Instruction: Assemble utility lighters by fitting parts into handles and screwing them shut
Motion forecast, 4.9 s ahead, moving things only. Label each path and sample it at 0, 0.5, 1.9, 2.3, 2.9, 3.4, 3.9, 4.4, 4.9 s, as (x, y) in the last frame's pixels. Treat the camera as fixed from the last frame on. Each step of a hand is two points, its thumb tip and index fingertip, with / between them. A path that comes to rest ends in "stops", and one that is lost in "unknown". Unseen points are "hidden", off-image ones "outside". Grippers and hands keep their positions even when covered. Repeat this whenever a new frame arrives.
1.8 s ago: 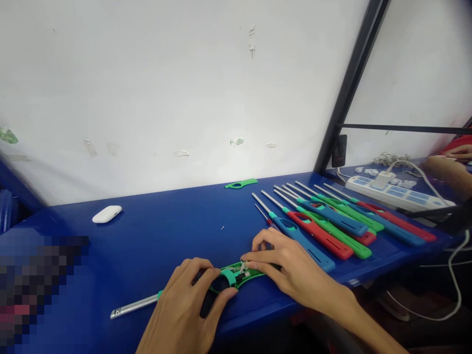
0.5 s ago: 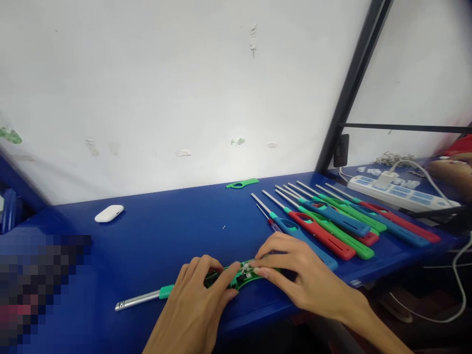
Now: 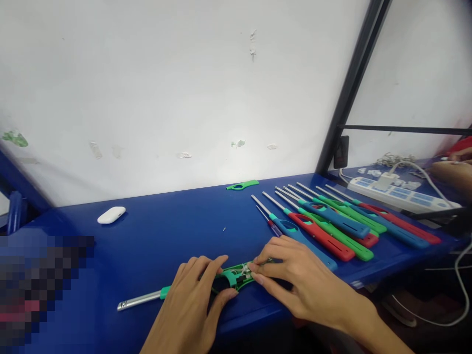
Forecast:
green handle cover half: (243, 185) (243, 185) (247, 191) (246, 207) (240, 280) (235, 276) (235, 278) stops
left hand: (225, 286)/(226, 259) (222, 285)/(232, 277) (225, 286)/(230, 262) (203, 269)/(208, 248) (200, 279)/(207, 253) (199, 278)/(214, 270) (199, 276)/(216, 273) (198, 276)/(216, 280) (192, 277)/(212, 280)
right hand: (256, 276)/(249, 280) (256, 279)/(248, 283) (250, 190)/(249, 185) unknown

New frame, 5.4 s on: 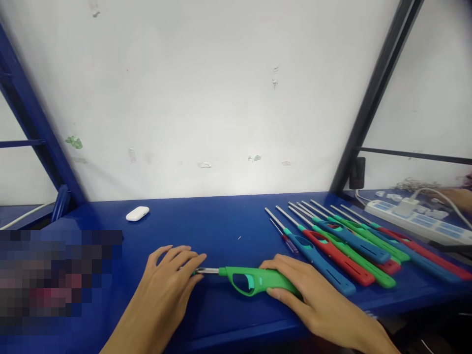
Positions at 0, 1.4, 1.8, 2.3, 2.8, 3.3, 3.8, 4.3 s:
green utility lighter with metal nozzle: (237, 279) (236, 276) (240, 284) (220, 272) (220, 277) (229, 283) (228, 283) (229, 287)
left hand: (196, 267)/(209, 255) (204, 278)/(229, 264) (233, 296)/(242, 272) (213, 274)/(222, 272) (222, 287)/(237, 267) (226, 290)/(240, 270) (230, 286)/(240, 269) (217, 284)/(233, 264)
right hand: (269, 291)/(258, 274) (268, 284)/(255, 270) (266, 290)/(258, 281) (275, 263)/(264, 259) (272, 267)/(262, 252) (257, 291)/(249, 271) (257, 287)/(249, 272) (253, 290)/(278, 307)

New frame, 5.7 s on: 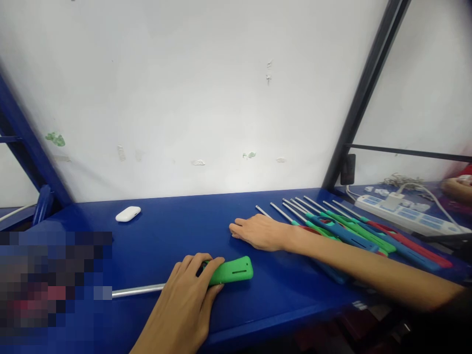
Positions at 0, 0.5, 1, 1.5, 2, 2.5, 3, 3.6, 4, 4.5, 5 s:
tiny silver screw: (235, 235) (235, 235) (239, 237) (241, 239) (243, 236) (250, 252) (246, 260) stops
right hand: (237, 246)/(235, 236) (238, 241)/(239, 234) (239, 239)/(243, 242) (240, 240)/(243, 233) (244, 244)/(243, 236) (251, 248)/(258, 256) (251, 261)/(260, 268) (246, 261)/(263, 270) (248, 266)/(264, 273) (246, 259)/(266, 273) (272, 239)/(268, 238)

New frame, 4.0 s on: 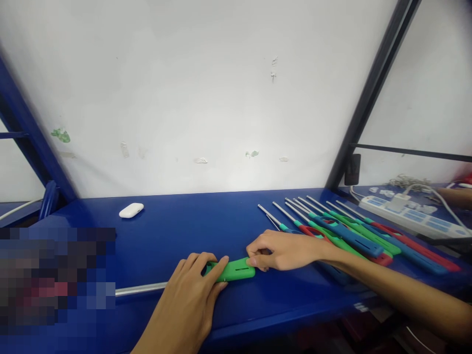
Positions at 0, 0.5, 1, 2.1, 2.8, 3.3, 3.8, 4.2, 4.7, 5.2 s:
small purple-red screwdriver: hidden hidden (268, 232) (273, 237) (273, 238) (269, 234) (256, 228) (251, 230) stops
right hand: (250, 265)/(266, 272) (249, 258)/(268, 271) (274, 238)/(270, 237) (268, 233)/(263, 249) (267, 234)/(263, 250) (265, 228)/(262, 245) (250, 225)/(241, 216) (253, 216)/(235, 207) (244, 224)/(240, 226) (248, 221)/(235, 214)

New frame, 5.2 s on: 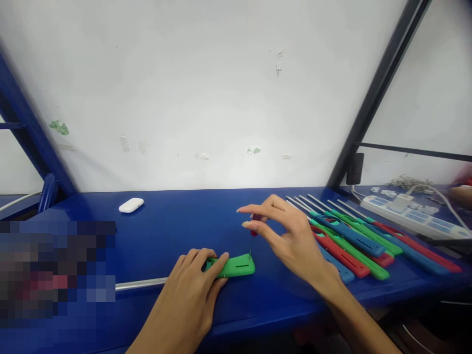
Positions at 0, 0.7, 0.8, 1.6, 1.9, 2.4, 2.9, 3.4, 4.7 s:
small purple-red screwdriver: (254, 229) (256, 229) (256, 230) (256, 233) (259, 232) (257, 230) (256, 231) (261, 233) (262, 236)
right hand: (250, 218)/(237, 211) (256, 218)/(242, 210) (258, 218)/(240, 213) (258, 217)/(248, 215) (247, 221)/(264, 221) (256, 214)/(245, 211) (253, 217)/(247, 212) (247, 219)/(254, 222) (246, 220)/(273, 234)

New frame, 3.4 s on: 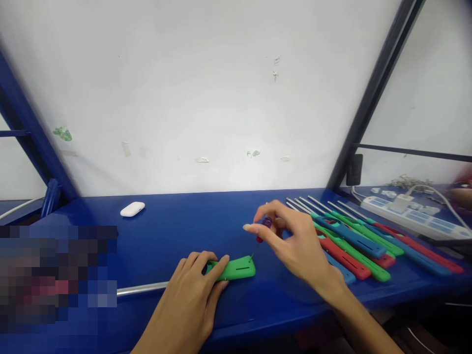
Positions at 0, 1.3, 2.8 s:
right hand: (247, 222)/(253, 225) (245, 223)/(273, 236) (263, 212)/(272, 222)

